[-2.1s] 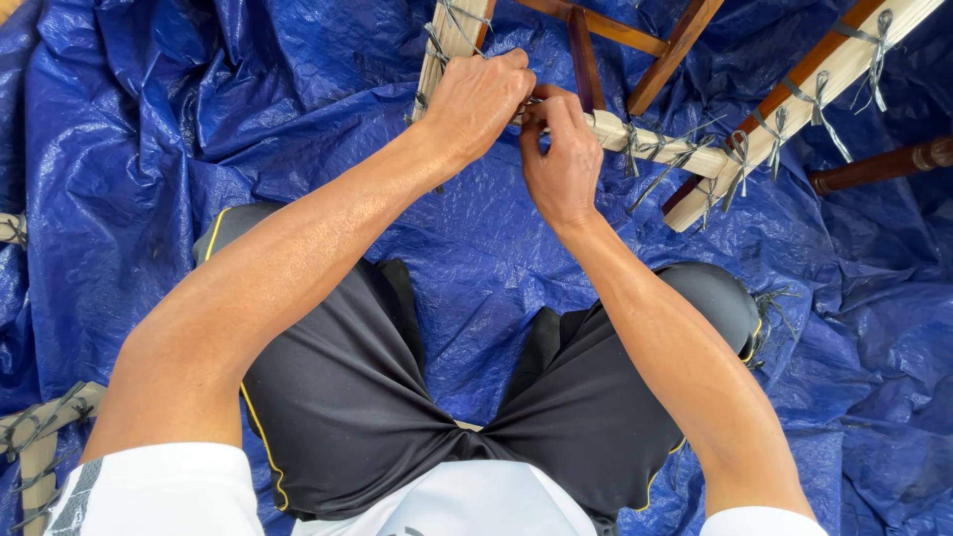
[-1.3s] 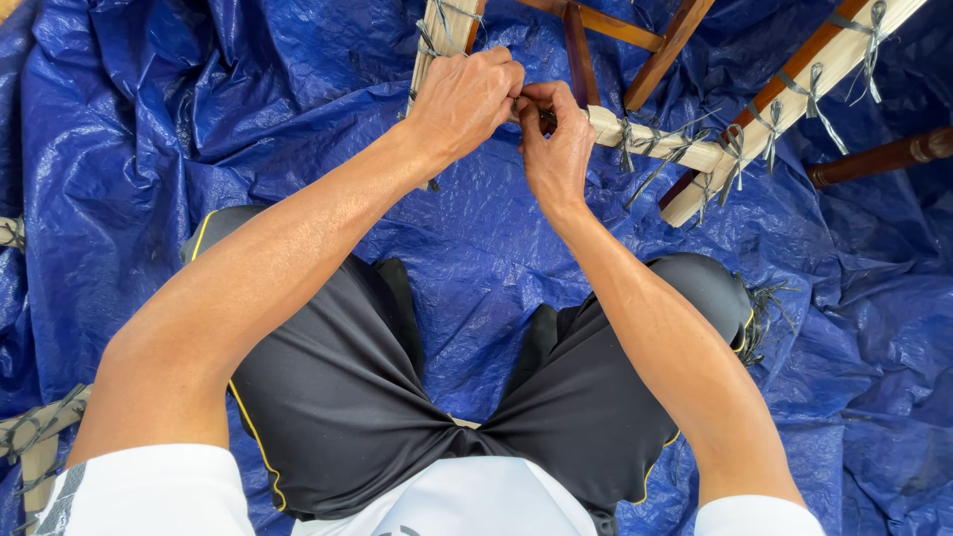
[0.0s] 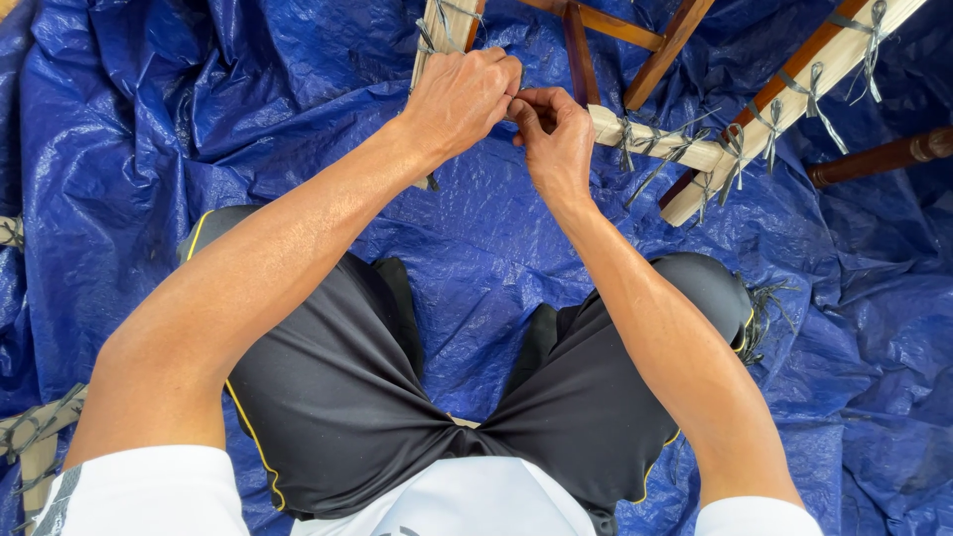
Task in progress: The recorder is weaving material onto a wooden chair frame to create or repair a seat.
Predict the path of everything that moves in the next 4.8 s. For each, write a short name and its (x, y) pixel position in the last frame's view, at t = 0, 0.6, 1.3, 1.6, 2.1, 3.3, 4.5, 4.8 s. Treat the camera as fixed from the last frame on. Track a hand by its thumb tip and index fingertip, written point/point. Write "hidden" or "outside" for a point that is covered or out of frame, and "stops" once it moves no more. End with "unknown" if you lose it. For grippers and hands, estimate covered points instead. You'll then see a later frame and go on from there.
gray plastic twine strip: (514, 98) (514, 99) (509, 98) (515, 96) (512, 97) (539, 96) (600, 139) (600, 139)
gray plastic twine strip: hidden hidden hidden hidden hidden hidden (683, 371) (667, 360)
left hand: (510, 93)/(500, 88) (509, 89)/(500, 87) (508, 90)/(501, 85) (507, 83)/(503, 82) (498, 98)/(498, 90) (498, 85)/(499, 78) (533, 186)/(536, 175) (536, 181)/(541, 169)
right hand: (516, 100)/(517, 99) (513, 104)/(521, 100) (511, 107)/(510, 106) (514, 107)/(512, 109) (516, 104)/(516, 109) (524, 139)/(543, 135) (663, 392)/(665, 394) (668, 358)/(660, 366)

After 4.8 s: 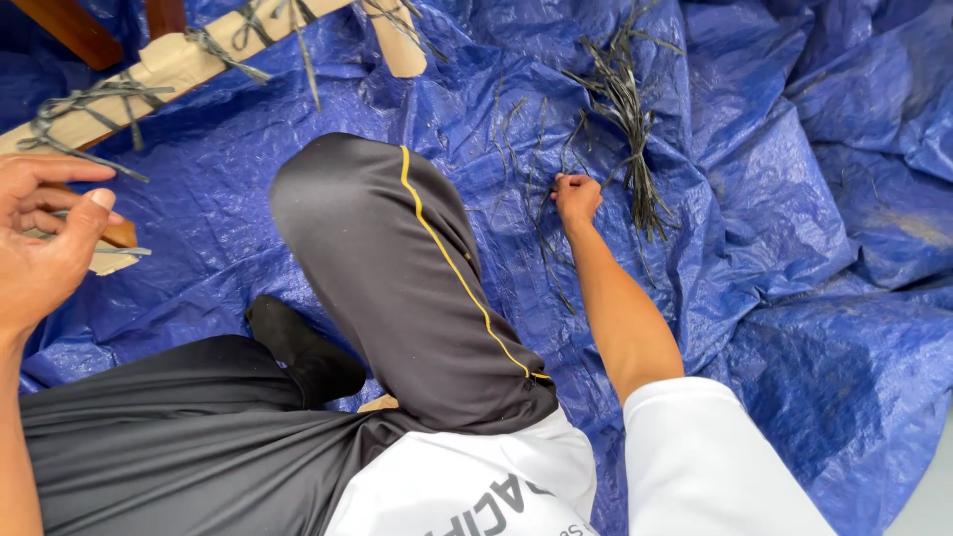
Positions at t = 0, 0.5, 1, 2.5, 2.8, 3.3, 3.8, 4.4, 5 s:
gray plastic twine strip: (561, 173) (567, 128) outside (353, 59) (355, 44) (350, 25) outside outside outside
left hand: (106, 191)/(100, 176) (95, 163)/(98, 148) (27, 85)/(32, 70) (347, 14)/outside (348, 13)/outside outside outside outside outside
right hand: (564, 170)/(564, 182) (569, 124)/(573, 131) outside (359, 58)/(358, 73) (367, 22)/(366, 31) outside/(359, 11) (359, 7)/(351, 29) outside/(393, 4) outside

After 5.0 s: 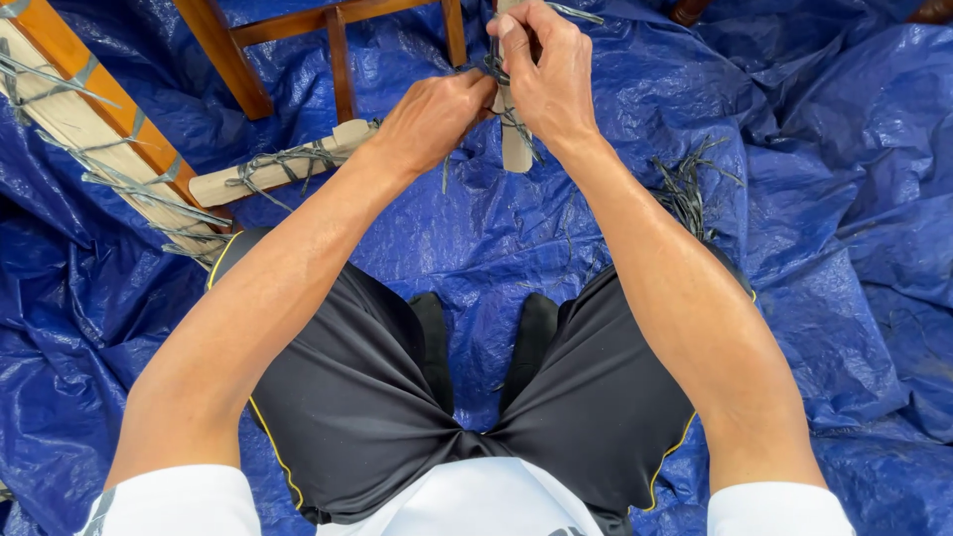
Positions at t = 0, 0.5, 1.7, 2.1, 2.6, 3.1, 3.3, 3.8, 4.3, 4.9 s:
gray plastic twine strip: (491, 63) (498, 63) (484, 101) (489, 101) (487, 101) (479, 88) (479, 92) (488, 100) (484, 88) (483, 89)
left hand: (486, 105)/(484, 97) (493, 109)/(491, 103) (477, 78)/(464, 75) (480, 75)/(468, 71) (481, 81)/(467, 77) (481, 70)/(463, 71) (482, 65)/(462, 67) (486, 73)/(463, 77) (489, 55)/(465, 55) (494, 99)/(498, 82)
right hand: (505, 21)/(497, 36) (512, 15)/(502, 26) (474, 153)/(480, 131) (476, 130)/(471, 138) (476, 134)/(465, 138) (490, 133)/(471, 150) (478, 130)/(469, 145) (491, 124)/(476, 139) (495, 113)/(487, 140) (487, 89)/(485, 81)

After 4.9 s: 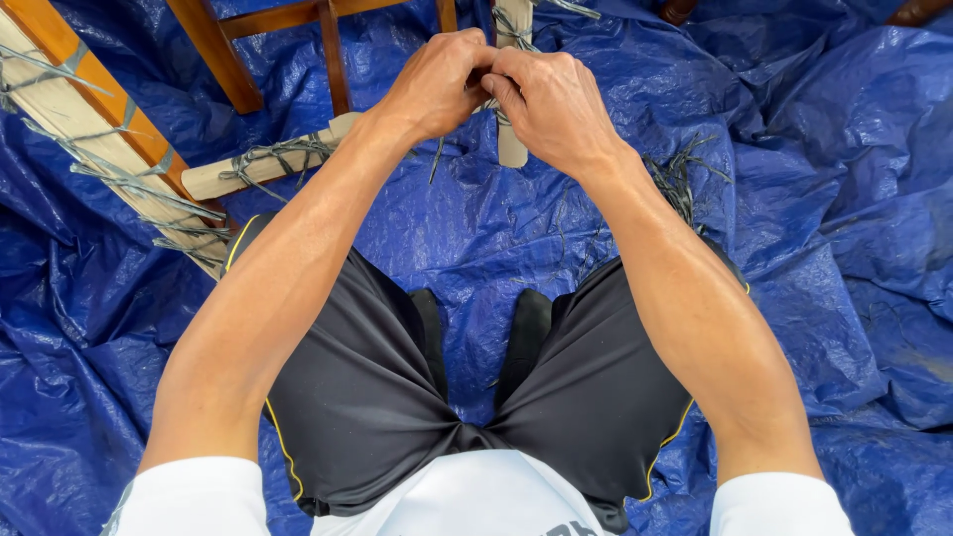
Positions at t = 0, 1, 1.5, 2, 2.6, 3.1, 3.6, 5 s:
gray plastic twine strip: (485, 77) (496, 66) (503, 69) (498, 58) (495, 74) (497, 73) (486, 75) (488, 77)
left hand: (495, 89)/(499, 72) (490, 53)/(487, 45) (508, 59)/(490, 54) (469, 33)/(489, 37) (483, 69)/(468, 86) (503, 54)/(488, 80) (451, 30)/(451, 40) (440, 9)/(431, 18)
right hand: (490, 77)/(488, 69) (501, 75)/(494, 80) (495, 63)/(489, 75) (498, 60)/(489, 77) (502, 74)/(510, 65) (499, 73)/(510, 67) (514, 106)/(521, 106) (521, 69)/(533, 75)

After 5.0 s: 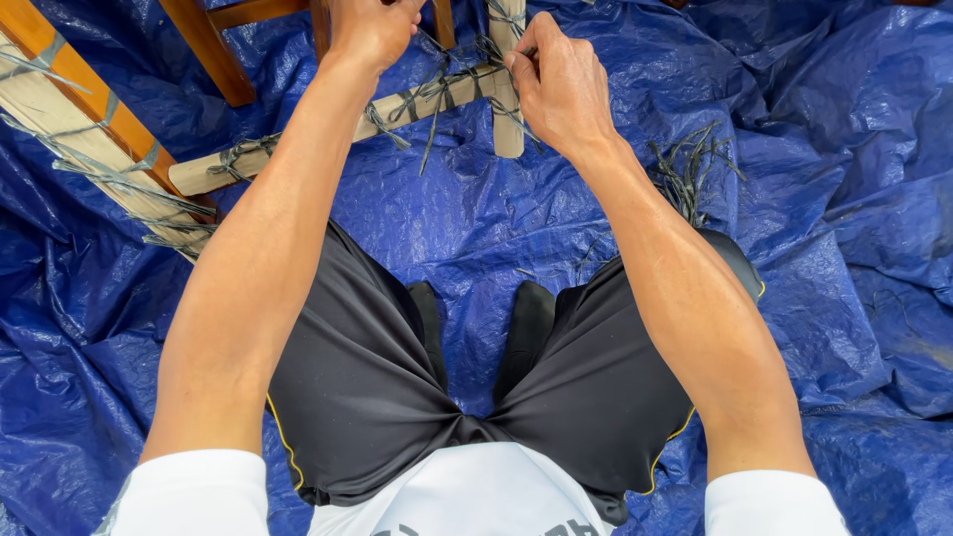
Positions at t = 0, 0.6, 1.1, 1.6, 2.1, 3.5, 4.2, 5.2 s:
left hand: outside/(416, 3) (484, 28)/(484, 33) (492, 56)/(475, 57) (484, 43)/(470, 44) (443, 4)/(430, 10) (471, 72)/(471, 66) (469, 87)/(468, 79) (467, 71)/(466, 64)
right hand: (510, 53)/(522, 59) (498, 39)/(510, 40) (495, 33)/(507, 37) (479, 90)/(476, 78) (481, 70)/(486, 79) (490, 73)/(485, 81) (490, 71)/(493, 73) (489, 87)/(484, 98)

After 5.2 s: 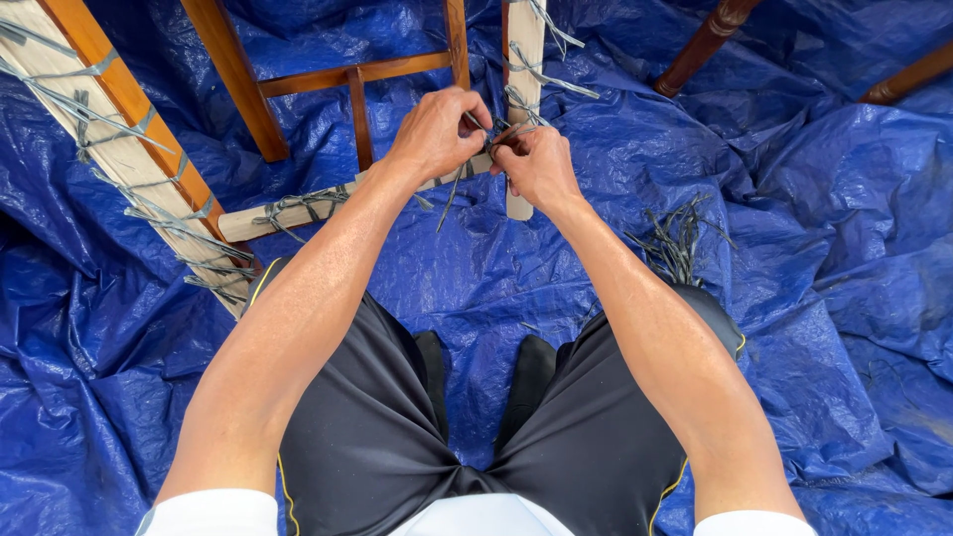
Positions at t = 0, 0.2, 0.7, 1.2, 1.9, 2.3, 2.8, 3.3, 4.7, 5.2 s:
gray plastic twine strip: (491, 138) (489, 142) (491, 140) (492, 139) (500, 147) (493, 149) (494, 144) (490, 146) (436, 150) (436, 150)
left hand: (479, 133)/(478, 127) (473, 122)/(467, 118) (481, 153)/(477, 146) (480, 150)/(476, 147) (472, 152)/(466, 152) (470, 148)/(467, 148) (469, 147)/(468, 139) (464, 153)/(462, 138) unknown
right hand: (498, 147)/(493, 156) (498, 148)/(492, 154) (494, 146)/(489, 155) (497, 134)/(495, 156) (521, 143)/(533, 149) (508, 142)/(529, 160) (501, 150)/(526, 175) (502, 156)/(527, 174) (708, 258)/(700, 263) (609, 313)/(611, 314)

